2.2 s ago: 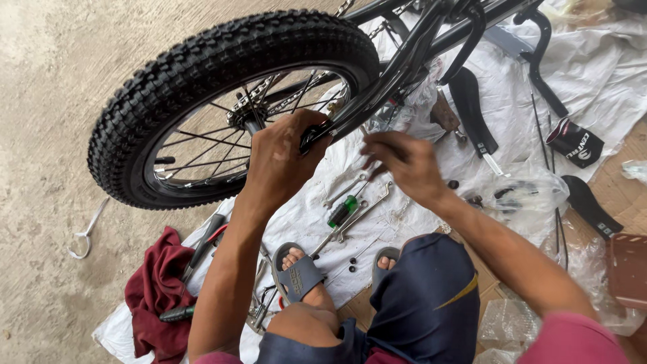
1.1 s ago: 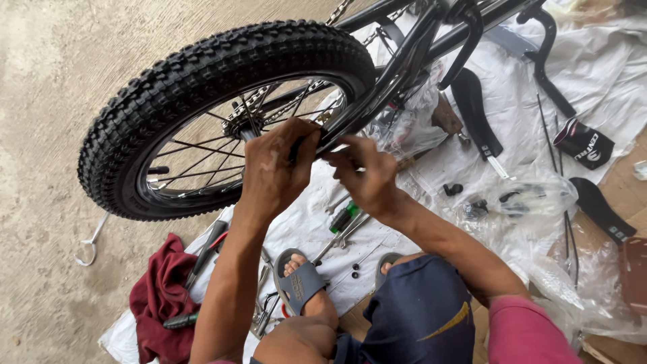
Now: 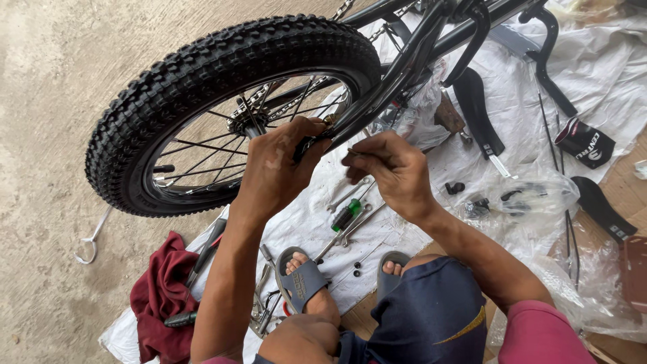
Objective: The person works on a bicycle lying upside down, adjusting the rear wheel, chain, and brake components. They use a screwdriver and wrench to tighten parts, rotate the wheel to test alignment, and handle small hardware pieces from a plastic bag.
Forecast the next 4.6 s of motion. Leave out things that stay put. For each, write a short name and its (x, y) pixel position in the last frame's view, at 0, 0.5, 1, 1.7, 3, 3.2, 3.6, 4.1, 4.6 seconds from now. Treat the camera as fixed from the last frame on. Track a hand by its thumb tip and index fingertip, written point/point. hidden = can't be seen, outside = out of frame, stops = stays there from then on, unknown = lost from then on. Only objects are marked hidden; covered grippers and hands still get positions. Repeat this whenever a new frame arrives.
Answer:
small screw: (351, 151) (335, 143) (334, 141) (330, 138) (331, 140) (337, 140) hidden hidden hidden
brass brake clamp: (328, 122) (328, 129) (328, 128) (328, 123) (324, 124) (327, 128) (335, 147) hidden hidden
left hand: (330, 142)/(319, 127) (329, 142)/(322, 126) (322, 137)/(323, 127) (320, 133)/(321, 126) (324, 148)/(321, 128) (330, 143)/(322, 127) (323, 162)/(321, 143) (337, 183)/(341, 175) (340, 186)/(345, 179)
right hand: (359, 159)/(356, 150) (343, 148)/(343, 143) (337, 141)/(342, 137) (336, 136)/(340, 133) (339, 135)/(351, 130) (348, 136)/(360, 126) (353, 160)/(345, 138) (383, 196)/(374, 185) (380, 196)/(372, 179)

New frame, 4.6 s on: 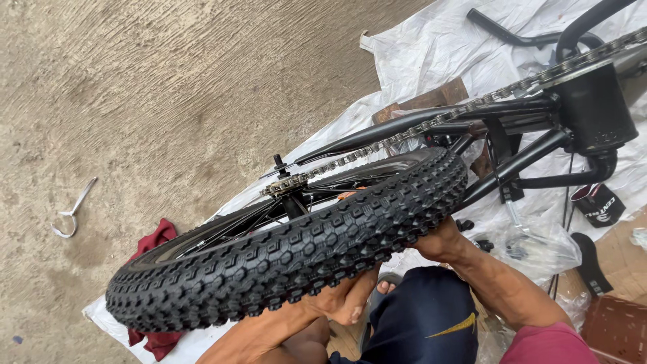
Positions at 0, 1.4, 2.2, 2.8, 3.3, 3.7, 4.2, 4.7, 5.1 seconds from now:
left hand: (369, 254)/(377, 253) (297, 199)/(297, 196) (375, 230)/(376, 227) (369, 260)/(375, 247) (359, 277)/(366, 264) (359, 280)/(367, 269) (373, 270)/(382, 262) (364, 250)/(374, 240) (373, 224)/(376, 224)
right hand: (395, 237)/(390, 218) (471, 243)/(472, 239) (399, 208)/(415, 192) (419, 237)/(401, 227) (424, 239)/(413, 240) (406, 237)/(397, 246) (421, 237)/(409, 233) (418, 242)/(407, 219) (411, 222)/(400, 208)

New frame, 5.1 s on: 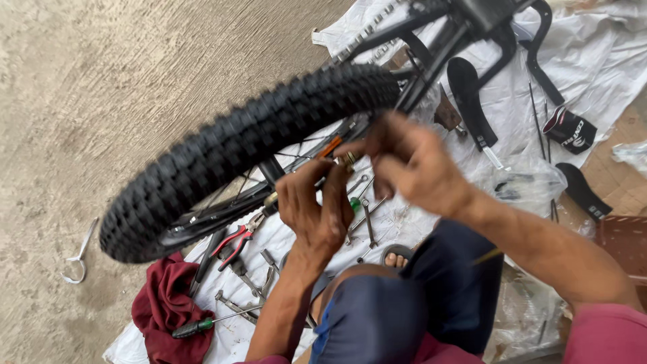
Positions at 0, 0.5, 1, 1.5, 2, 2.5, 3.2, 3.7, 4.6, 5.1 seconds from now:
green-handled screwdriver: (355, 203) (355, 203) (355, 203) (363, 203) (373, 214) (434, 234) (424, 238) (428, 242) (426, 258) (433, 269)
brass brake clamp: (347, 159) (343, 150) (340, 142) (332, 139) (334, 145) (335, 151) (335, 144) (337, 142) (341, 146) (343, 149)
left hand: (343, 165)/(342, 159) (340, 147)/(329, 148) (341, 148)/(329, 147) (338, 147)/(326, 147) (328, 147)/(321, 142) (335, 157)/(325, 153) (336, 152)/(328, 149) (342, 150)/(331, 148) (337, 149)/(335, 147) (340, 149)/(339, 147)
right hand: (376, 155)/(362, 142) (345, 211)/(336, 205) (341, 221)/(347, 196) (341, 212)/(348, 203) (355, 226)/(364, 213) (457, 276)/(459, 278) (445, 272)/(462, 252) (449, 275)/(461, 259) (459, 310)/(469, 264) (472, 324)/(493, 310)

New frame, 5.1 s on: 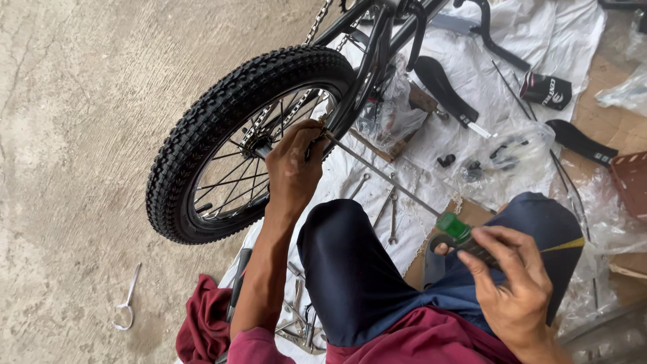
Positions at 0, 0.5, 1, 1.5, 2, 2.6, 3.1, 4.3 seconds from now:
green-handled screwdriver: (416, 199) (413, 201) (412, 202) (411, 204) (407, 207) (406, 209) (409, 208) (410, 215)
brass brake clamp: (326, 131) (325, 129) (322, 130) (323, 131) (323, 131) (323, 132) (325, 133) (319, 112)
left hand: (324, 133)/(321, 129) (323, 133)/(320, 131) (319, 131)/(309, 136) (319, 128)/(296, 137) (319, 130)/(306, 145) (313, 126)/(294, 131) (316, 123)/(291, 138) (319, 193)/(303, 170)
right hand: (471, 249)/(485, 229) (459, 258)/(474, 226) (479, 238)/(462, 222) (466, 262)/(475, 242) (466, 244)/(458, 228) (452, 261)/(465, 244) (451, 262)/(468, 241) (427, 213)/(414, 185)

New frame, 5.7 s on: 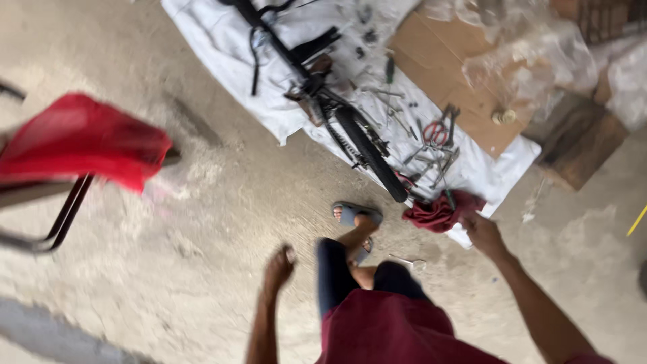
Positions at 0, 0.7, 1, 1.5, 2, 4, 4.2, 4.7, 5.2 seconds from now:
silver wrench: hidden hidden hidden hidden hidden hidden hidden (369, 202) (372, 183)
bicycle wheel with knobby tire: (370, 152) (365, 161) (367, 161) (384, 155) (375, 144) (342, 168) (342, 168) (375, 157) (386, 151)
left hand: (301, 253)/(292, 238) (326, 132)/(344, 115) (324, 130)/(347, 120) (320, 102)/(332, 95) (310, 77)/(314, 83) (270, 103)/(293, 94) (282, 103)/(307, 96) (318, 109)/(334, 104) (322, 98)/(332, 79)
right hand: (459, 216)/(457, 212) (389, 202)/(412, 198) (391, 187)/(414, 196) (418, 181)/(434, 189) (385, 202)/(389, 201) (411, 184)/(415, 184) (429, 185)/(435, 186) (374, 203)/(376, 201) (377, 190)/(379, 190)

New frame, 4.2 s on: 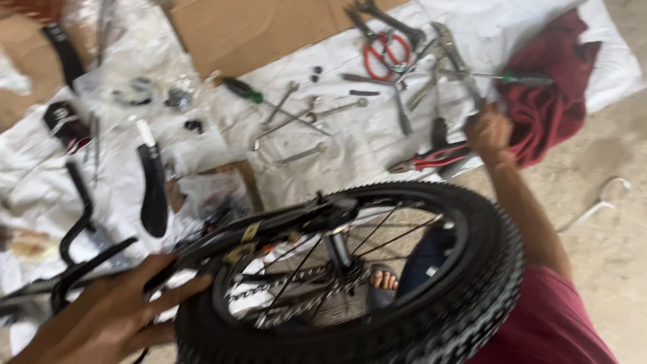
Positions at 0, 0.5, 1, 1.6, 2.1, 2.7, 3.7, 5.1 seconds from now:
silver wrench: hidden (442, 249) (407, 249) (359, 245) (403, 267) (326, 242) (329, 239) (401, 244)
bicycle wheel with knobby tire: (349, 271) (361, 202) (362, 173) (365, 168) (376, 180) (372, 180) stops
left hand: (169, 331)/(189, 269) (190, 300)/(208, 248) (188, 263)/(178, 216) (173, 262)/(199, 258) (198, 282)/(194, 227) (199, 280)/(193, 225) (197, 281)/(195, 234) (199, 280)/(193, 223)
right hand: (469, 106)/(478, 97) (450, 242)/(448, 235) (430, 251)/(432, 247) (373, 250)/(365, 253) (421, 265)/(422, 263) (345, 247)/(331, 249) (340, 240)/(335, 246) (421, 247)/(422, 246)

